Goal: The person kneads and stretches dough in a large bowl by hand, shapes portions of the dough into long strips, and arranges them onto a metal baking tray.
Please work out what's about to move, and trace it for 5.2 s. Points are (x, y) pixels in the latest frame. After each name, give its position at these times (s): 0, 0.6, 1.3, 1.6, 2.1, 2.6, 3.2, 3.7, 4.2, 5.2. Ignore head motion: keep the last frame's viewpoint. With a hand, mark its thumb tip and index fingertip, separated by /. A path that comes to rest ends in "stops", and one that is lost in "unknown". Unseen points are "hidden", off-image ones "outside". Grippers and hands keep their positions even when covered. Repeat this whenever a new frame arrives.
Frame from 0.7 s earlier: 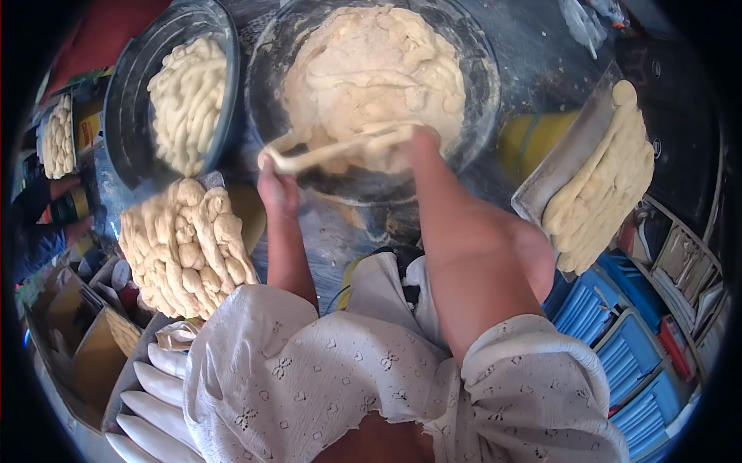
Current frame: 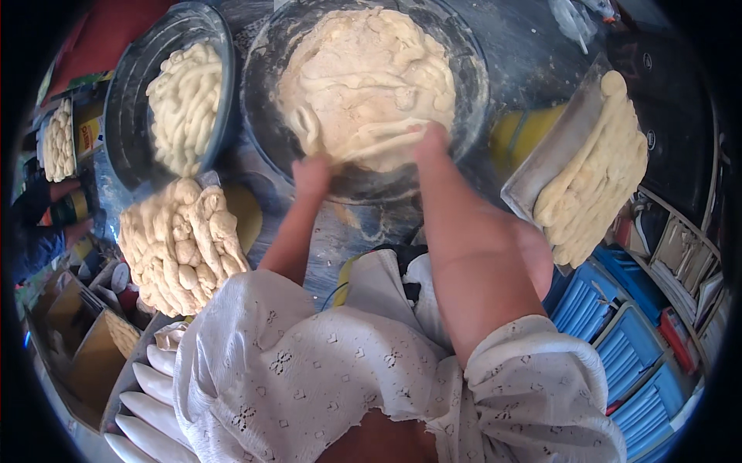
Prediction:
long stretched dough strip: (365, 142) (399, 92) (346, 63) (340, 57) (363, 40) (308, 90) hidden hidden hidden hidden
short dough strip: hidden hidden hidden hidden hidden hidden hidden (340, 104) (346, 80) hidden
left hand: (330, 169)/(326, 166) (373, 143)/(356, 112) (347, 80)/(349, 76) (324, 58)/(313, 34) (349, 69)/(346, 63) (313, 110)/(313, 99) (340, 112)/(327, 104) (353, 128)/(349, 114) (322, 90)/(322, 83) (357, 88)/(354, 70)
right hand: (426, 122)/(419, 119) (418, 49)/(410, 50) (369, 142)/(365, 118) (371, 76)/(374, 72) (387, 17)/(383, 16) (317, 143)/(314, 118) (372, 180)/(364, 174) (353, 128)/(347, 103) (364, 87)/(369, 78) (393, 114)/(395, 105)

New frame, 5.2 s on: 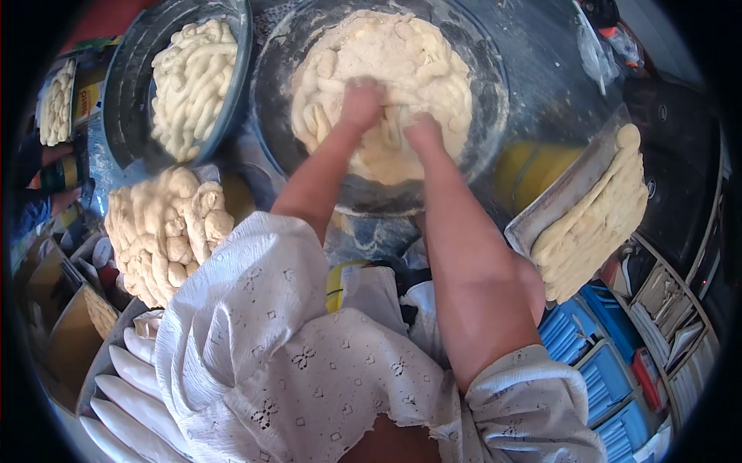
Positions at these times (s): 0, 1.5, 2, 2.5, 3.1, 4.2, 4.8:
thin dough strip: hidden hidden hidden hidden hidden (312, 83) (348, 141)
left hand: (379, 94)/(379, 75) (391, 78)/(405, 55) (364, 72)/(358, 56) (354, 70)/(351, 47) (303, 97)/(300, 80) (300, 92)/(301, 80) (344, 167)/(335, 152)
right hand: (410, 127)/(413, 118) (387, 122)/(399, 107) (395, 133)/(406, 118) (390, 136)/(399, 120) (399, 134)/(407, 122) (390, 135)/(400, 121) (350, 138)/(346, 126)

